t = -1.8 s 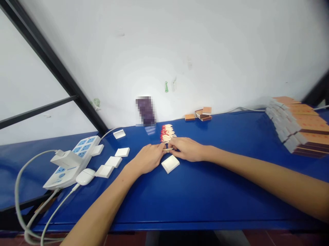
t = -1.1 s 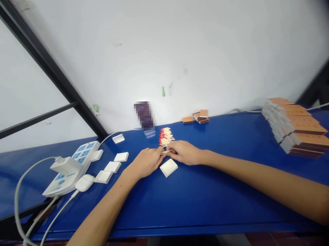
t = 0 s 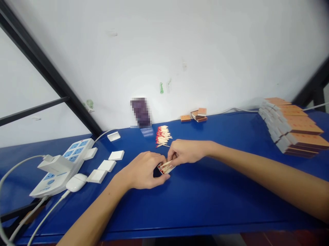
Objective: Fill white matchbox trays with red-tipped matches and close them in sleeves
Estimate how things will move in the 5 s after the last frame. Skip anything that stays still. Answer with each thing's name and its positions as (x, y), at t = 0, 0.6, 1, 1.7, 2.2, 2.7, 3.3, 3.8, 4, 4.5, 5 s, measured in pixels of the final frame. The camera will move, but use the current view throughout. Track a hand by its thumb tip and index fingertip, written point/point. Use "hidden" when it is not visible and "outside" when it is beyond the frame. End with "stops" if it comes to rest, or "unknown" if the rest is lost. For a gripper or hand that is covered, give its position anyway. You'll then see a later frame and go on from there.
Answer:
white matchbox tray: (167, 168) (167, 163) (167, 163) (167, 162) (167, 161) (166, 162) stops
left hand: (167, 175)/(160, 172) (164, 170)/(160, 165) (164, 167)/(162, 167) (164, 166)/(157, 166) (165, 166)/(160, 166) (151, 138)/(150, 141) (146, 121)/(140, 126) (144, 121)/(139, 127) (143, 122)/(139, 127) (142, 130)/(146, 128) (156, 149)/(158, 148)
right hand: (172, 166)/(172, 169) (172, 164)/(173, 168) (169, 165)/(169, 165) (171, 163)/(170, 164) (170, 162)/(169, 164) (166, 161)/(165, 157) (165, 162)/(166, 161) (166, 163)/(166, 162) (166, 163)/(165, 162) (165, 167)/(166, 161) (169, 147)/(167, 145)

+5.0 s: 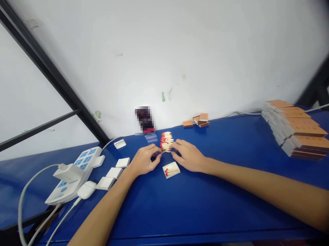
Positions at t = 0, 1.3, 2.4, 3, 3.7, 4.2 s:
small bunch of red-tipped matches: (167, 151) (166, 151) (167, 155) (167, 154) (167, 158) (167, 158)
right hand: (173, 153)/(171, 151) (175, 155)/(169, 155) (177, 155)/(171, 158) (175, 154)/(175, 156) (173, 154)/(168, 153) (174, 155)/(169, 153)

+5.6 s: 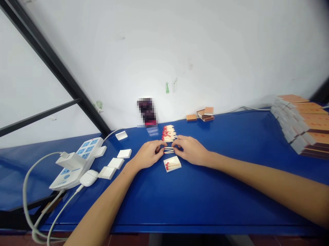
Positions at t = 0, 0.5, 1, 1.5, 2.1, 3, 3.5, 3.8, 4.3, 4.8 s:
left hand: (163, 150)/(167, 148) (159, 148)/(166, 148) (160, 149)/(166, 151) (158, 146)/(164, 145) (158, 145)/(163, 145) (157, 145)/(163, 144) (157, 146)/(164, 145) (158, 146)/(165, 146) (166, 152)/(166, 148) (167, 151)/(166, 151)
right hand: (175, 149)/(173, 149) (175, 147)/(174, 149) (173, 147)/(169, 140) (174, 147)/(169, 145) (172, 150)/(168, 147) (171, 149)/(167, 145) (171, 149)/(167, 144) (172, 149)/(168, 147) (171, 151)/(168, 147) (170, 151)/(169, 151)

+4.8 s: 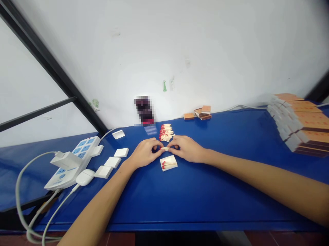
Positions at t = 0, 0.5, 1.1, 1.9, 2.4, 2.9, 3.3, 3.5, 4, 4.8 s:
small bunch of red-tipped matches: (165, 149) (165, 149) (166, 149) (167, 148) (167, 148) (167, 148) (167, 152) (168, 158) stops
left hand: (165, 150)/(163, 150) (165, 150)/(166, 149) (166, 150)/(164, 150) (167, 150)/(164, 152) (167, 150)/(163, 152) (166, 150)/(162, 151) (168, 154)/(163, 158) (169, 161)/(163, 165) (166, 168)/(165, 164) (168, 165)/(167, 160)
right hand: (167, 150)/(167, 150) (169, 149)/(168, 150) (170, 149)/(170, 151) (170, 149)/(171, 150) (170, 148)/(172, 151) (169, 148)/(172, 151) (171, 156)/(174, 157) (172, 162)/(174, 163) (175, 161)/(172, 162) (171, 161)/(178, 162)

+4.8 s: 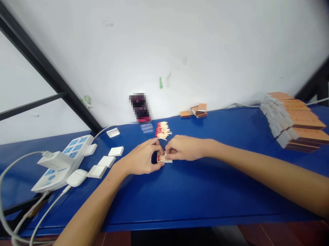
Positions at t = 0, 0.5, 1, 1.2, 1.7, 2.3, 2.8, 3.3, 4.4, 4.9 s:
small bunch of red-tipped matches: hidden hidden hidden hidden hidden hidden hidden (161, 137) (160, 145) (162, 145)
left hand: (164, 163)/(162, 158) (164, 163)/(161, 158) (164, 162)/(160, 160) (164, 162)/(161, 159) (157, 157)/(162, 159) (160, 156)/(161, 159) (161, 155)/(162, 156) (152, 144)/(155, 147) (152, 146)/(155, 143) (159, 151)/(158, 148)
right hand: (166, 159)/(174, 160) (169, 156)/(171, 159) (167, 158)/(171, 160) (168, 157)/(171, 159) (172, 155)/(172, 159) (172, 154)/(174, 159) (172, 139)/(169, 139) (162, 140)/(162, 135) (166, 145)/(166, 147) (167, 143)/(164, 143)

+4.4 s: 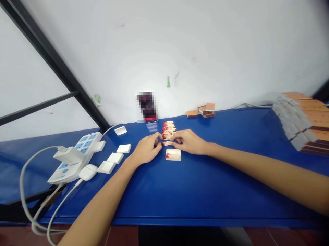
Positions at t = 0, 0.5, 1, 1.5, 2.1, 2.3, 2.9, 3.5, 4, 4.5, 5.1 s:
small bunch of red-tipped matches: (168, 143) (170, 143) (171, 142) (168, 144) (169, 145) (169, 144) (169, 145) (170, 146) stops
left hand: (160, 144)/(163, 141) (166, 149)/(166, 146) (170, 154)/(173, 152) (162, 142)/(162, 144) (163, 146)/(165, 146) (164, 146)/(167, 146) (164, 146)/(168, 147) (165, 147)/(167, 148) (163, 145)/(164, 145) stops
right hand: (174, 144)/(173, 145) (174, 141)/(172, 141) (176, 146)/(173, 146) (175, 147)/(173, 148) (174, 147)/(174, 148) (175, 146)/(174, 148) (175, 146)/(171, 146) (175, 147)/(172, 148) (174, 150)/(173, 150) (171, 152)/(174, 149) (171, 152)/(175, 151)

